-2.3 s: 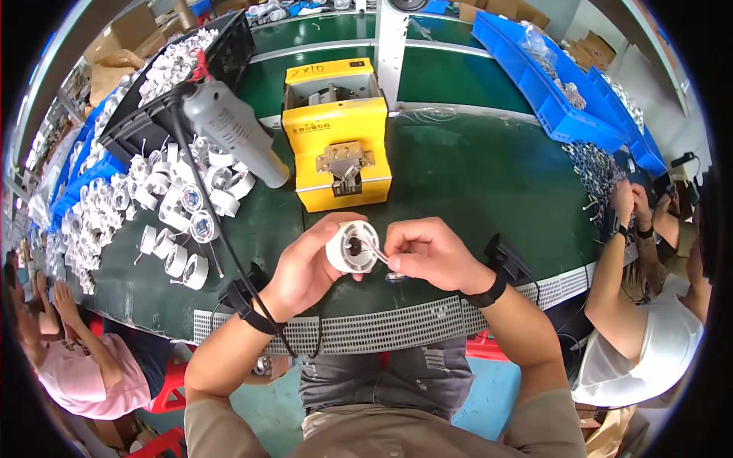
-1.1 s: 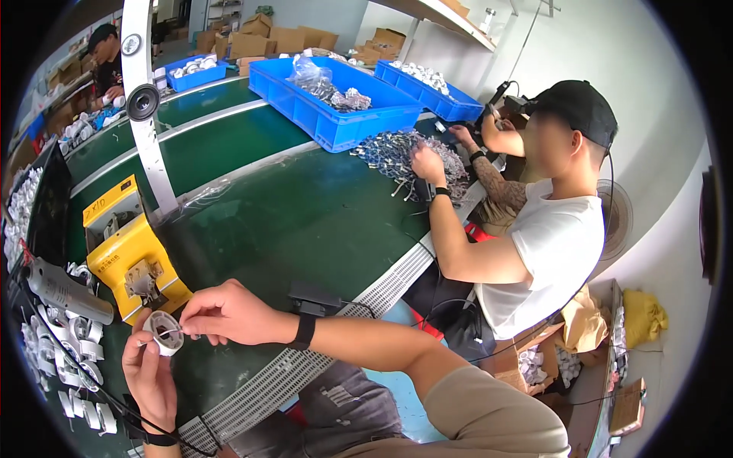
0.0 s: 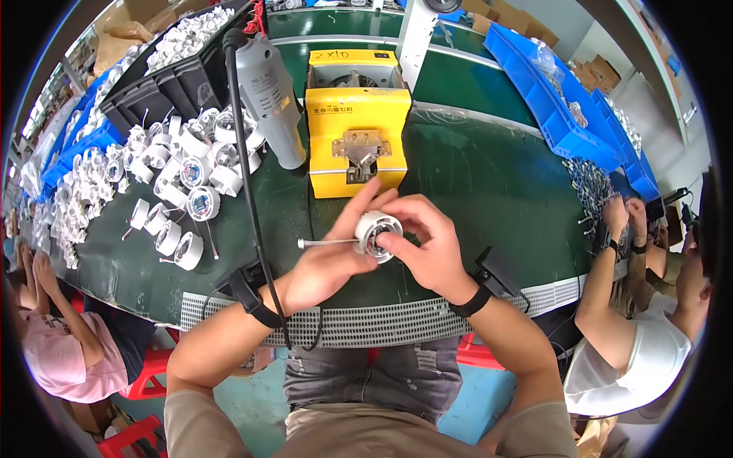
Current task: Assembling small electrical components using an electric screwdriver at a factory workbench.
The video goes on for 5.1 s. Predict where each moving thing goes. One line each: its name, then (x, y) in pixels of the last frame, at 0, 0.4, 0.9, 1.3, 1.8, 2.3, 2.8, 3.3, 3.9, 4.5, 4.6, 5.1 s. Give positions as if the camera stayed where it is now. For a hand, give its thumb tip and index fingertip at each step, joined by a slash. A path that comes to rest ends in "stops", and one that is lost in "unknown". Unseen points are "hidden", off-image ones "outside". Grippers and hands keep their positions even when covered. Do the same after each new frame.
grey electric screwdriver: (270, 101) (270, 101) (261, 91) (426, 42) (411, 52) (426, 74) (413, 116) (414, 127) (392, 137) (272, 115) stops
white round housing with wired circuit board: (378, 235) (375, 245) (367, 241) (363, 223) (359, 222) (354, 218) (355, 218) (353, 218) (289, 212) hidden hidden hidden
white round housing with wired circuit board: hidden hidden hidden hidden hidden (521, 153) (521, 153) (521, 153) (521, 153) (489, 141) (475, 135) (370, 212)
left hand: (374, 261)/(380, 185) (378, 243)/(390, 208) (376, 236)/(389, 223) (368, 225)/(377, 203) (365, 222)/(373, 202) (360, 217)/(368, 198) (362, 217)/(371, 197) (361, 214)/(370, 196) (285, 211)/(290, 188) (290, 248)/(293, 244) (313, 264)/(322, 235) (311, 217)/(326, 186)
right hand: (382, 240)/(387, 209) (389, 228)/(386, 215) (277, 165)/(301, 95) (405, 53)/(405, 37) (375, 69)/(403, 50) (393, 93)/(415, 73) (380, 145)/(405, 112) (373, 161)/(395, 123) (406, 184)/(411, 125) (476, 145)/(494, 136) (448, 145)/(470, 130) (377, 226)/(395, 195)

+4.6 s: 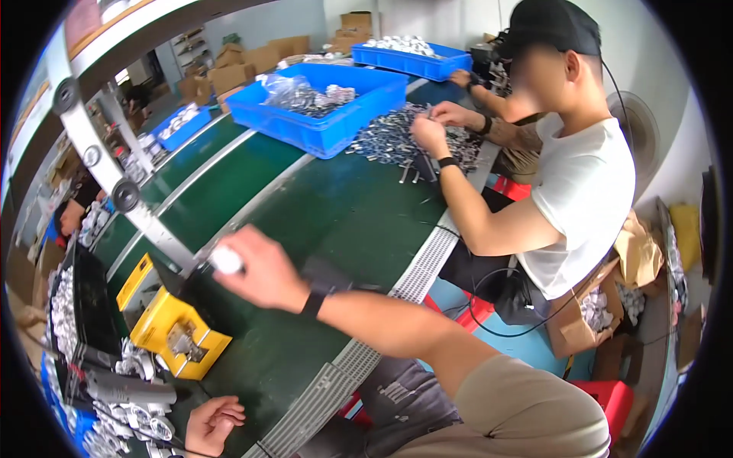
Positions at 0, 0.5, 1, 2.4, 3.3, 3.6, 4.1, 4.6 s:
white round housing with wired circuit board: (227, 259) (215, 375) (216, 377) (216, 375) (201, 375) (198, 377) (211, 383) (214, 386)
left hand: (228, 421)/(226, 396) (209, 392)/(198, 368) (216, 389)/(188, 362) (199, 375)/(205, 349) (180, 381)/(180, 359) (181, 388)/(176, 364) (196, 381)/(198, 360) (200, 382)/(201, 358)
right hand: (227, 278)/(227, 253) (217, 386)/(204, 365) (213, 360)/(210, 357) (237, 361)/(237, 354) (220, 358)/(219, 352) (218, 370)/(217, 362) (231, 379)/(221, 369) (230, 379)/(220, 370)

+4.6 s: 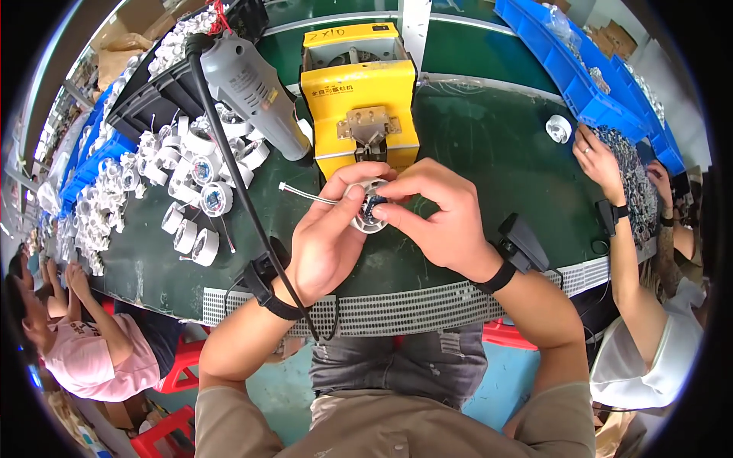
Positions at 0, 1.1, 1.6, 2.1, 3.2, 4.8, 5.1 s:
grey electric screwdriver: (258, 94) (257, 99) (444, 28) (435, 25) (422, 90) (254, 100) (254, 100)
white round housing with wired circuit board: (558, 128) (558, 128) (558, 128) (558, 128) (558, 128) (470, 258) (484, 230)
left hand: (355, 188)/(381, 164) (372, 204)/(382, 173) (377, 191)/(389, 179) (378, 192)/(390, 180) (376, 187)/(388, 177) (300, 193)/(329, 180) (338, 208)/(349, 180)
right hand: (385, 212)/(388, 194) (273, 162)/(296, 92) (395, 41)/(409, 26) (384, 50)/(396, 33) (378, 121)/(386, 96) (331, 260)/(336, 188) (359, 210)/(360, 169)

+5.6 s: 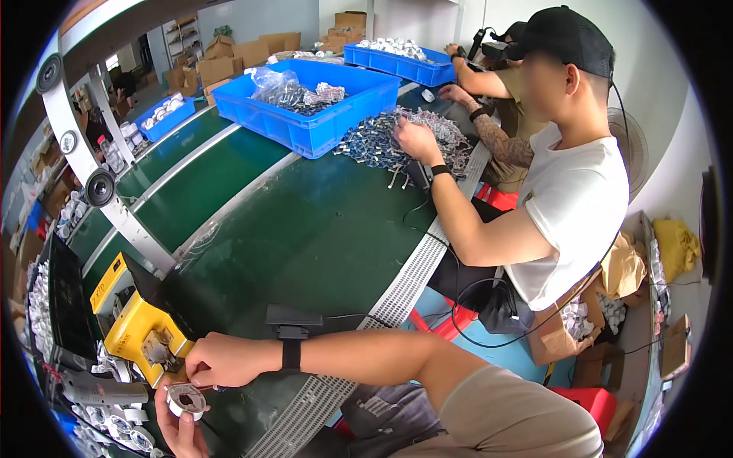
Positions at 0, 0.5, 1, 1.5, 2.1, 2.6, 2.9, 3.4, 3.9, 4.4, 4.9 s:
grey electric screwdriver: (103, 392) (103, 392) (103, 392) (103, 392) (103, 392) (103, 392) (103, 392) (103, 392) (103, 392) (107, 309) (108, 304)
white round housing with wired circuit board: (186, 401) (185, 400) (174, 406) (181, 408) (168, 400) (160, 405) (172, 407) (177, 409) (205, 410) (201, 390) (203, 387)
left hand: (185, 414)/(173, 384) (165, 400)/(169, 375) (172, 389)/(187, 364) (184, 387)/(200, 366) (177, 391)/(176, 370) (174, 403)/(157, 369) (192, 408)/(173, 364) (201, 408)/(164, 360) (207, 384)/(201, 363) (212, 380)/(206, 355) (209, 377)/(209, 358)
right hand: (200, 385)/(201, 385) (193, 394)/(203, 390) (218, 386)/(221, 381) (216, 392)/(221, 388) (203, 366)/(191, 364) (200, 379)/(194, 377) (203, 387)/(193, 379) (205, 392)/(190, 371) (146, 401)/(110, 347) (112, 324)/(107, 275) (115, 318)/(112, 285)

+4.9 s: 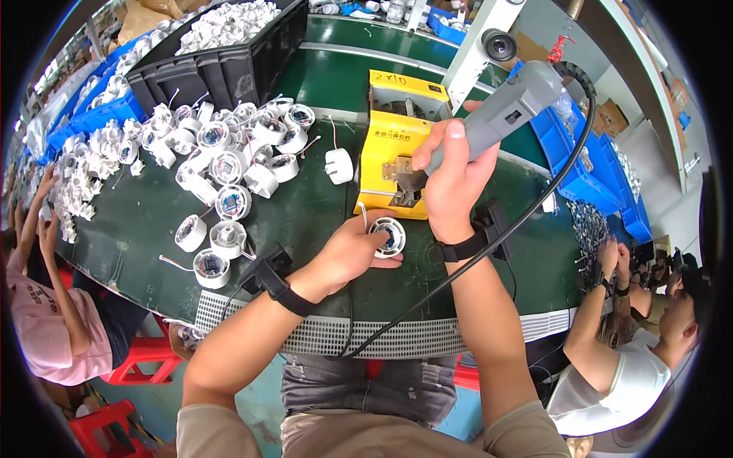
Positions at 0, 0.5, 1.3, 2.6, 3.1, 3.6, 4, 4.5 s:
grey electric screwdriver: (493, 119) (480, 166) (469, 173) (458, 170) (441, 176) (409, 169) (367, 122) (367, 122)
white round housing with wired circuit board: (338, 166) (338, 166) (338, 166) (314, 162) (200, 159) hidden hidden hidden
white round housing with wired circuit board: (211, 268) (211, 268) (211, 268) (211, 268) (211, 268) (159, 236) hidden hidden
white round housing with wired circuit board: (386, 236) (384, 235) (385, 235) (304, 119) (304, 119) hidden hidden hidden
white round housing with wired circuit board: (549, 203) (549, 203) (549, 203) (549, 203) (549, 203) (549, 203) (549, 203) (458, 214)
left hand: (388, 233)/(396, 220) (386, 230)/(397, 219) (388, 230)/(396, 221) (317, 181)/(319, 142) (207, 179)/(207, 139) (178, 249)/(158, 220) (239, 234)/(238, 212) (381, 280)/(386, 247)
right hand: (456, 124)/(464, 103) (446, 176)/(452, 145) (423, 194)/(429, 157) (413, 195)/(433, 169) (403, 201)/(421, 175) (374, 205)/(412, 162) (536, 175)/(550, 173) (453, 232)/(467, 193)

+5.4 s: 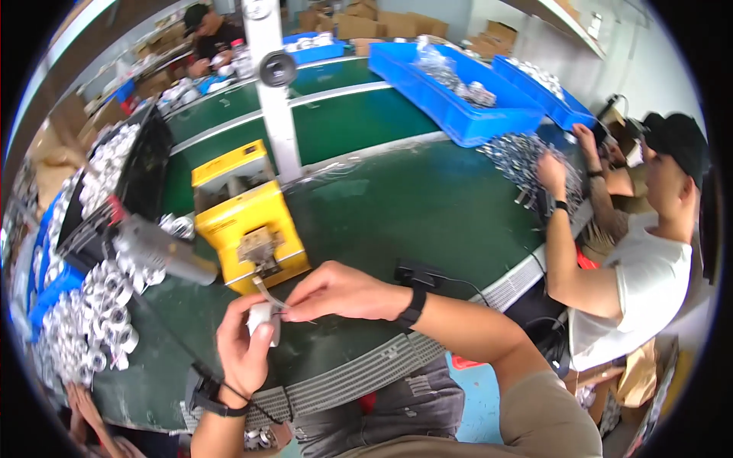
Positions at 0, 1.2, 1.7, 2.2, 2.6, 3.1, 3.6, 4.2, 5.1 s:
grey electric screwdriver: (164, 250) (164, 250) (164, 250) (164, 250) (164, 250) (164, 250) (204, 200) (250, 176) (259, 238)
white round housing with wired circuit board: (265, 323) (267, 319) (249, 311) (265, 315) (268, 315) (270, 312) (273, 306) (280, 305) (274, 305)
left hand: (272, 324)/(264, 297) (248, 289)/(284, 291) (236, 290)/(255, 271) (259, 301)/(272, 268) (267, 307)/(261, 264) (283, 303)/(283, 273) (285, 298)/(289, 278) (288, 298)/(290, 278) (282, 296)/(290, 281)
right hand: (293, 316)/(286, 316) (292, 323)/(301, 317) (296, 307)/(288, 292) (291, 308)/(284, 298) (289, 306)/(285, 283) (274, 280)/(271, 261) (199, 232)/(206, 167) (246, 175)/(252, 151) (255, 244)/(259, 213)

